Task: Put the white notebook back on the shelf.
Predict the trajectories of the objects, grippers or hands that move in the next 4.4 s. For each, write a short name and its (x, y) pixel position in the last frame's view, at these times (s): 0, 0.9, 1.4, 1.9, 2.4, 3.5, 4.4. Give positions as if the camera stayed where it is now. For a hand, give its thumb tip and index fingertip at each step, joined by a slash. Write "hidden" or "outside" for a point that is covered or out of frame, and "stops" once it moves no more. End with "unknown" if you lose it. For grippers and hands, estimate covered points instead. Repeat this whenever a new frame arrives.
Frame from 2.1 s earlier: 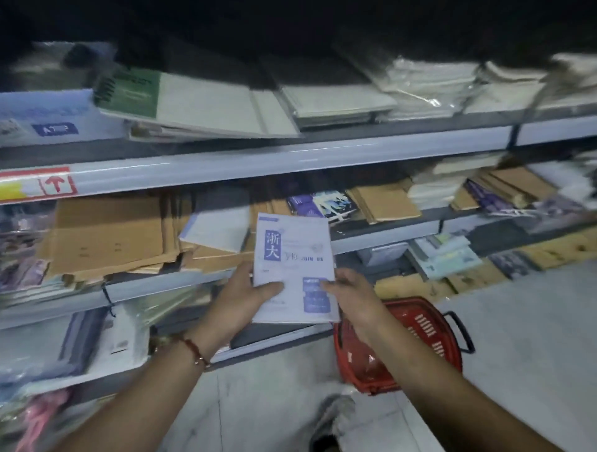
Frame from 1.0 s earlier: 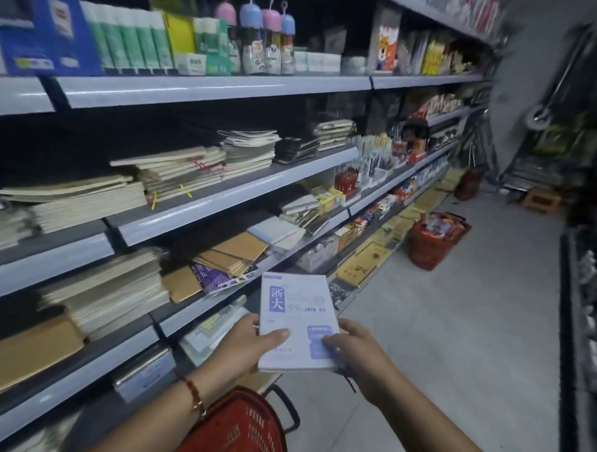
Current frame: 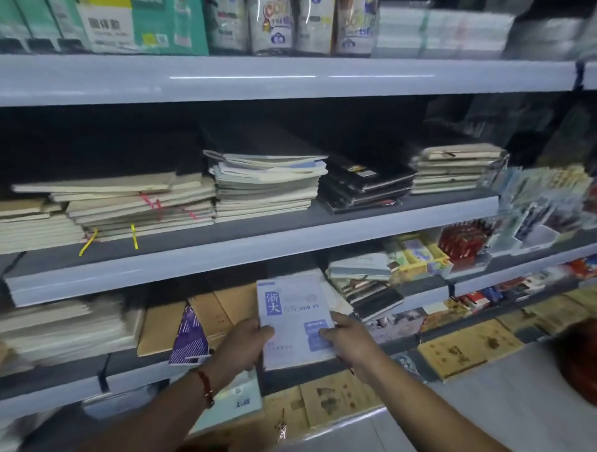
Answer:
white notebook with purple labels: (296, 321) (299, 285) stops
left hand: (273, 325)/(277, 333) (289, 308)/(288, 290) (268, 322)/(266, 305) (176, 397)/(146, 372) outside outside outside
right hand: (322, 335)/(312, 323) (316, 322)/(312, 286) (317, 314)/(310, 289) (250, 340)/(232, 311) outside/(78, 427) outside outside

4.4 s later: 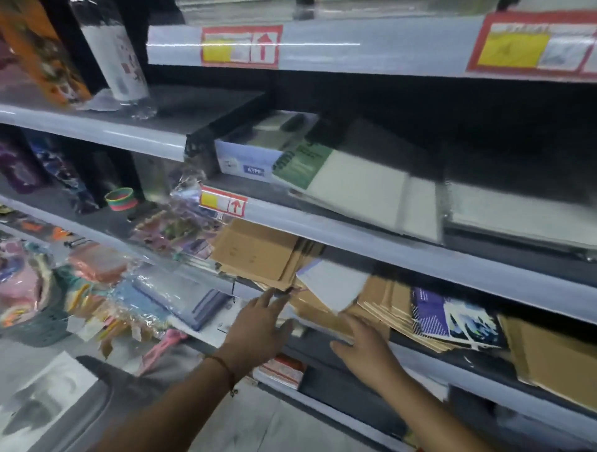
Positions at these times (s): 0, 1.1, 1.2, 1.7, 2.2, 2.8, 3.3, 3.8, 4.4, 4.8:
white notebook with lavender spine: (336, 277) (330, 290) (324, 295) (321, 318) (402, 386) outside hidden outside outside outside
left hand: (294, 320)/(291, 290) (312, 303)/(307, 302) (308, 309)/(306, 304) (300, 319)/(298, 297) (371, 389)/(372, 361) outside unknown
right hand: (332, 343)/(336, 314) (346, 311)/(351, 310) (342, 318)/(343, 312) (320, 337)/(331, 327) (411, 427)/(417, 408) outside unknown

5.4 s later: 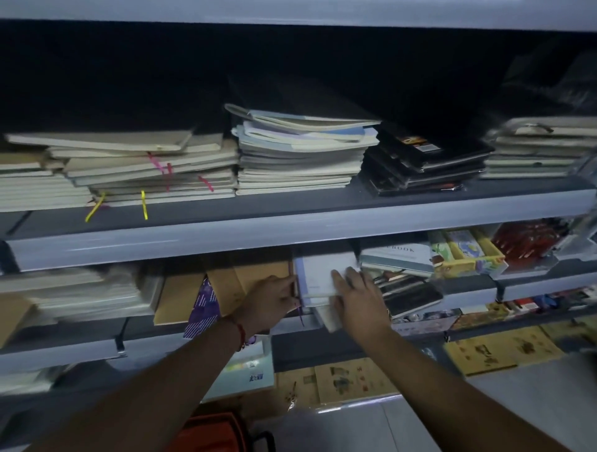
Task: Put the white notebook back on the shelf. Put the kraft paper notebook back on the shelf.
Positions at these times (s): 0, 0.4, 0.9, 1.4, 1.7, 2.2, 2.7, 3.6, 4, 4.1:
kraft notebook with two-character title: (262, 273) (262, 273) (266, 282) (251, 287) (242, 305) (227, 342) (168, 415) hidden outside outside
left hand: (296, 296)/(299, 276) (269, 304)/(273, 304) (275, 304)/(271, 303) (243, 312)/(240, 305) (210, 340)/(213, 333) (200, 369)/(190, 344) outside/(84, 437) unknown
right hand: (335, 294)/(335, 269) (328, 307)/(326, 274) (326, 330)/(301, 298) (325, 321)/(304, 293) (297, 307)/(295, 316) (274, 344)/(274, 306) (235, 398)/(213, 356) outside outside outside

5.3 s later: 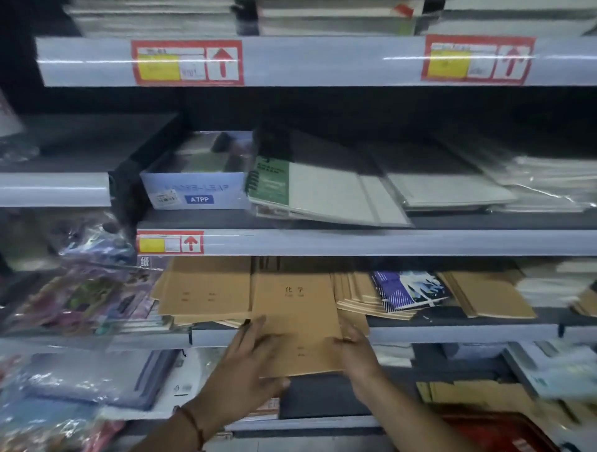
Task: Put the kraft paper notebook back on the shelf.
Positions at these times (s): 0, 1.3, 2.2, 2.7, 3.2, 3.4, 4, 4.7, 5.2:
kraft notebook with two-character title: (297, 322) (298, 288) (305, 287) stops
left hand: (288, 385)/(289, 341) (302, 324)/(293, 292) (588, 434)/(559, 371) outside outside outside outside outside outside
right hand: (329, 346)/(322, 317) (312, 333)/(310, 299) outside outside outside outside outside outside outside

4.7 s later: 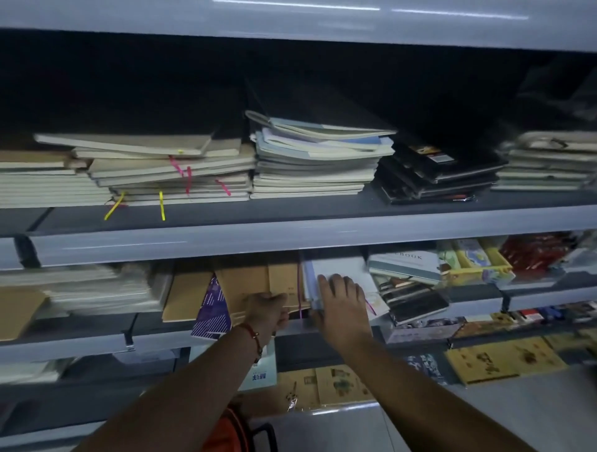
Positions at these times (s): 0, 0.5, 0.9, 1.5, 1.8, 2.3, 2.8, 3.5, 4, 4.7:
kraft notebook with three-character title: (284, 281) (281, 284) (276, 295) (277, 319) (267, 335) (159, 419) outside outside outside outside
left hand: (288, 298)/(286, 300) (281, 302)/(280, 301) (260, 326)/(260, 325) (266, 363)/(267, 358) (241, 369)/(236, 345) outside outside outside outside outside
right hand: (315, 309)/(324, 277) (310, 301)/(325, 269) (328, 297)/(337, 270) (328, 333)/(328, 331) (317, 353)/(305, 344) (221, 407)/(206, 386) outside outside outside outside

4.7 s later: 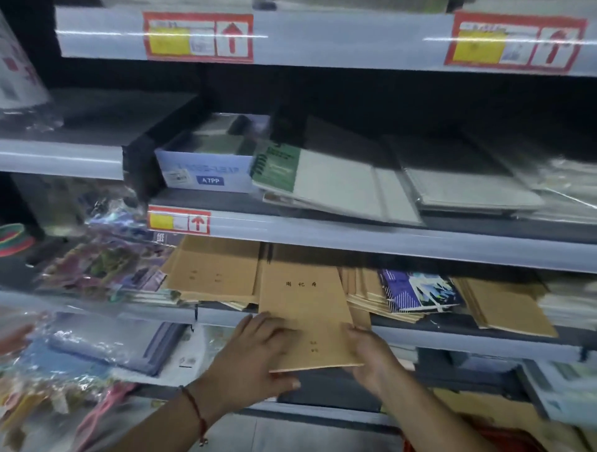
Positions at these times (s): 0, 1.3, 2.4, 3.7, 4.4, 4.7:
kraft notebook with three-character title: (306, 315) (299, 274) (424, 322) hidden hidden hidden
left hand: (299, 381)/(298, 335) (301, 309)/(292, 274) outside outside outside outside
right hand: (343, 331)/(335, 324) (308, 324)/(312, 286) outside outside outside outside

